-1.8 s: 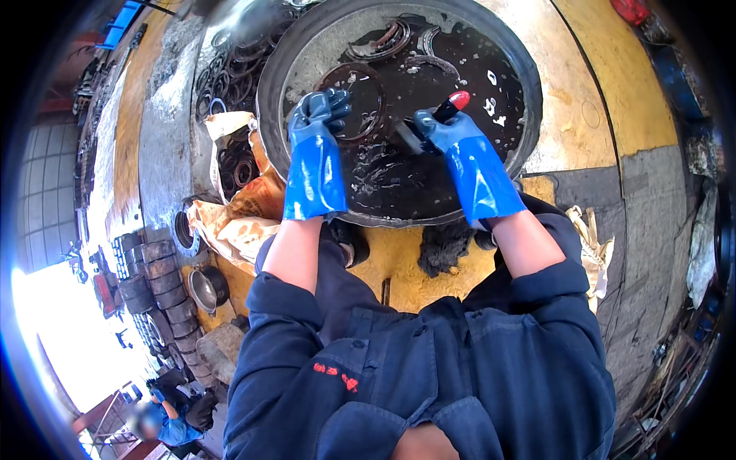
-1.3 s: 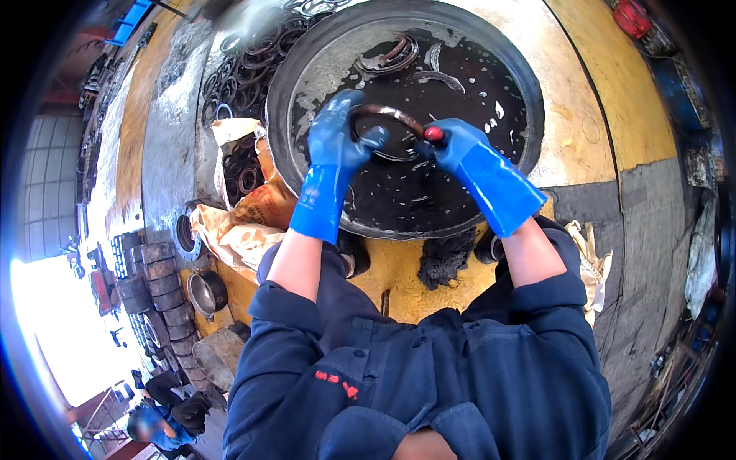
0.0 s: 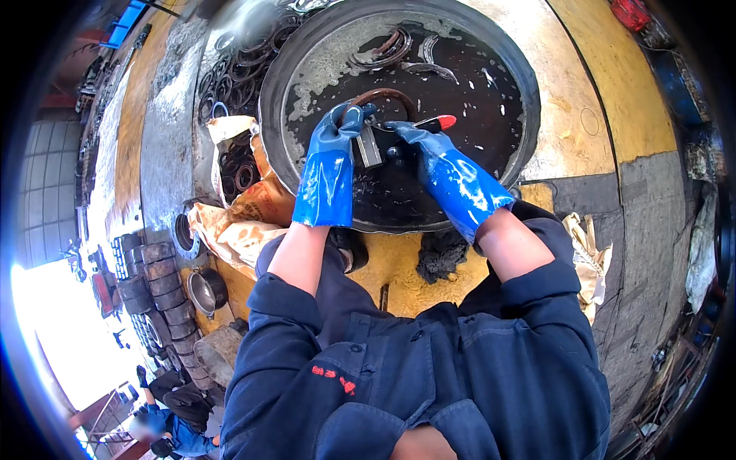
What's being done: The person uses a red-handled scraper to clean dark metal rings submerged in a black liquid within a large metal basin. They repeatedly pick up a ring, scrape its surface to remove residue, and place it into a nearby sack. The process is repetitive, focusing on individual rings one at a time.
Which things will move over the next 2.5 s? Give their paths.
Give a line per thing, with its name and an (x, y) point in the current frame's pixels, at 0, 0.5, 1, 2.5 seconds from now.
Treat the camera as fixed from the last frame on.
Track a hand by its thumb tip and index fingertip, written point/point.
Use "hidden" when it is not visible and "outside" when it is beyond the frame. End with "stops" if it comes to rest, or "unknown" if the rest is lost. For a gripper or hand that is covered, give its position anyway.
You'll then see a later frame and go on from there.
red-tipped black-handled brush: (403, 135) (432, 118) (428, 106) (407, 132)
dark brown metal ring: (381, 117) (365, 121) (384, 131) (384, 115)
left hand: (363, 113)/(364, 108) (363, 118)/(360, 113) (375, 135)/(375, 116) (368, 117)/(371, 103)
right hand: (396, 127)/(390, 127) (427, 120)/(431, 113) (410, 101)/(412, 96) (403, 116)/(397, 120)

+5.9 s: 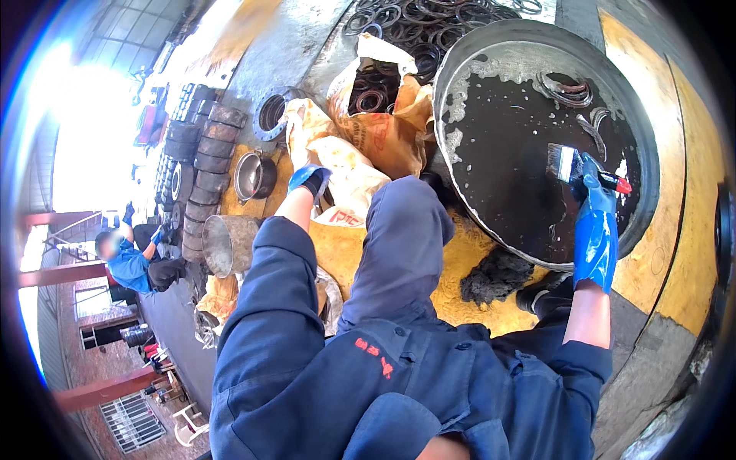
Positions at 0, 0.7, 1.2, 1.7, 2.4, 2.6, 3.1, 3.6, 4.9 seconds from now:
red-tipped black-handled brush: hidden hidden (523, 203) (512, 218) (529, 206) (564, 190) (556, 159) (564, 154) (539, 198)
dark brown metal ring: (589, 138) (589, 138) (589, 138) (590, 144) (577, 145) (548, 134) (522, 179) (515, 171) (526, 159)
left hand: (328, 174)/(319, 178) (296, 194)/(292, 199) (426, 89)/(424, 80) (579, 145)/(596, 132) (555, 134)/(554, 122) (535, 129)/(527, 125) (511, 170)/(515, 159) (505, 161)/(508, 152) (517, 142)/(517, 149)

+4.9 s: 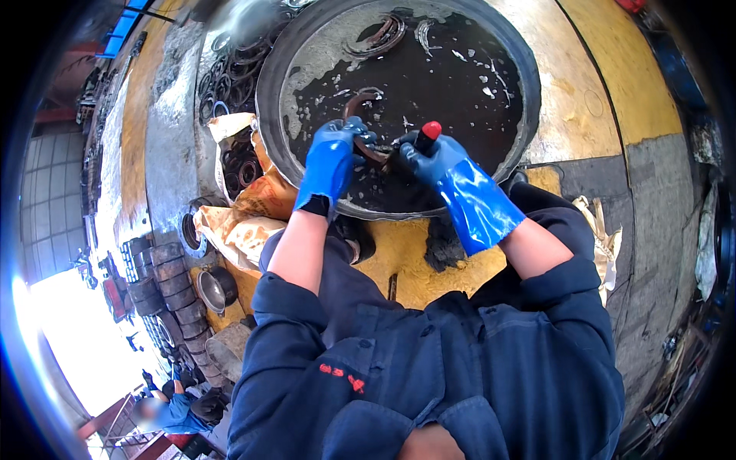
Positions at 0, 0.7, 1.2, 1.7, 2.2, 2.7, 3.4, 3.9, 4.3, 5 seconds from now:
red-tipped black-handled brush: (416, 149) (432, 107) (413, 89) (406, 115) (412, 125) (404, 123) (425, 115) (417, 131) (439, 111) (405, 122)
dark brown metal ring: (375, 129) (371, 119) (384, 128) (379, 114) (385, 111) (386, 112) (358, 89) (382, 127) (376, 126) (377, 110)
left hand: (358, 122)/(367, 125) (343, 115)/(355, 120) (373, 124)/(376, 129) (364, 117)/(362, 121) (371, 117)/(364, 116) (371, 117)/(363, 114) (333, 101)/(342, 98) (373, 118)/(364, 90) (364, 122)/(357, 116) (363, 110)/(356, 107)
right hand: (409, 144)/(409, 141) (425, 105)/(424, 98) (425, 84)/(418, 88) (402, 108)/(398, 95) (400, 120)/(399, 123) (413, 112)/(404, 94) (411, 102)/(415, 111) (418, 132)/(416, 121) (429, 111)/(438, 106) (397, 109)/(393, 111)

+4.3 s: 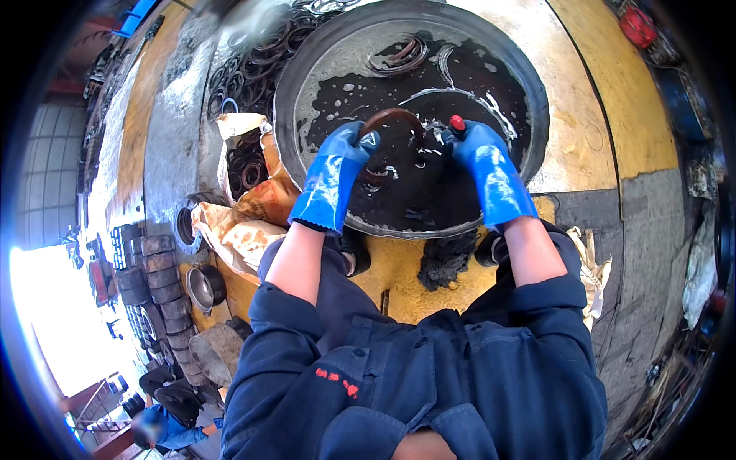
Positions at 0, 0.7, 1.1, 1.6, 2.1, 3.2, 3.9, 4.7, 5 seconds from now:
red-tipped black-handled brush: (450, 136) (416, 143) (415, 142) (430, 134) (417, 143) (416, 157) (449, 134) (436, 136) (427, 114)
dark brown metal ring: (390, 145) (393, 130) (393, 127) (392, 125) (392, 125) (381, 164) (387, 138) (378, 136) (377, 137)
left hand: (377, 139)/(371, 133) (379, 128)/(371, 123) (380, 129)/(375, 126) (379, 131)/(372, 127) (379, 127)/(373, 124) (382, 156)/(384, 153) (377, 134)/(376, 123) (373, 132)/(371, 119) (373, 125)/(371, 114)
right hand: (440, 135)/(449, 131) (411, 130)/(405, 131) (411, 142)/(411, 129) (417, 136)/(421, 133) (408, 146)/(409, 139) (403, 156)/(405, 153) (438, 127)/(439, 130) (427, 129)/(428, 132) (415, 116)/(414, 104)

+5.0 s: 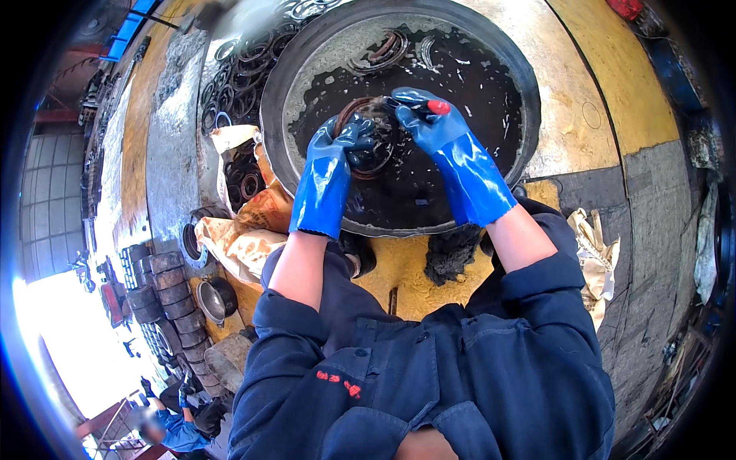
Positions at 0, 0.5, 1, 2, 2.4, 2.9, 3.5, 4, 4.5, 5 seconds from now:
red-tipped black-handled brush: (412, 108) (411, 137) (411, 142) (403, 154) (408, 116) (413, 134) (406, 117) (411, 142) (409, 125) (405, 133)
dark brown metal ring: (365, 137) (366, 133) (370, 128) (387, 150) (368, 151) (355, 136) (365, 143) (360, 133) (369, 132) (369, 132)
left hand: (358, 126)/(356, 114) (356, 123)/(358, 113) (364, 121)/(366, 113) (386, 152)/(388, 124) (352, 139)/(357, 130) (342, 128)/(345, 112) (353, 129)/(356, 116) (354, 126)/(352, 110) (365, 128)/(363, 111) (368, 128)/(367, 115)
right hand: (400, 112)/(398, 99) (395, 137)/(391, 131) (392, 140)/(393, 141) (419, 148)/(414, 137) (397, 123)/(389, 108) (405, 129)/(405, 128) (399, 122)/(393, 107) (403, 138)/(402, 136) (402, 129)/(404, 123) (402, 130)/(401, 115)

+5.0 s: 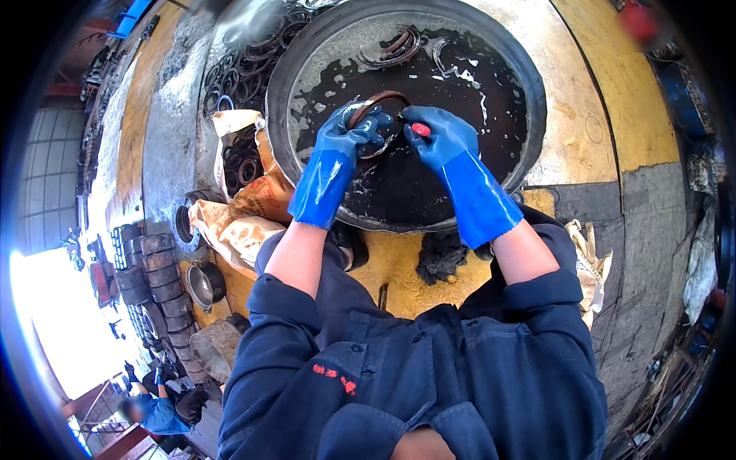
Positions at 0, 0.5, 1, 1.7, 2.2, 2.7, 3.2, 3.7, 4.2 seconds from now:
red-tipped black-handled brush: (412, 130) (431, 127) (428, 135) (406, 132) (422, 133) (413, 125) (410, 139) (400, 141) (407, 140)
dark brown metal ring: (376, 125) (366, 115) (388, 129) (374, 145) (363, 125) (371, 128) (381, 124) stops
left hand: (376, 121)/(375, 109) (354, 111)/(354, 97) (369, 125)/(355, 93) (361, 125)/(365, 118) (353, 114)/(355, 103) (367, 127)/(367, 109) (373, 121)/(375, 110) stops
right hand: (410, 126)/(409, 112) (414, 122)/(416, 125) (418, 137)/(424, 128) (402, 128)/(392, 111) (414, 124)/(414, 126) (408, 125)/(409, 111) (402, 123)/(396, 132) (404, 139)/(403, 117) (398, 134)/(396, 136)

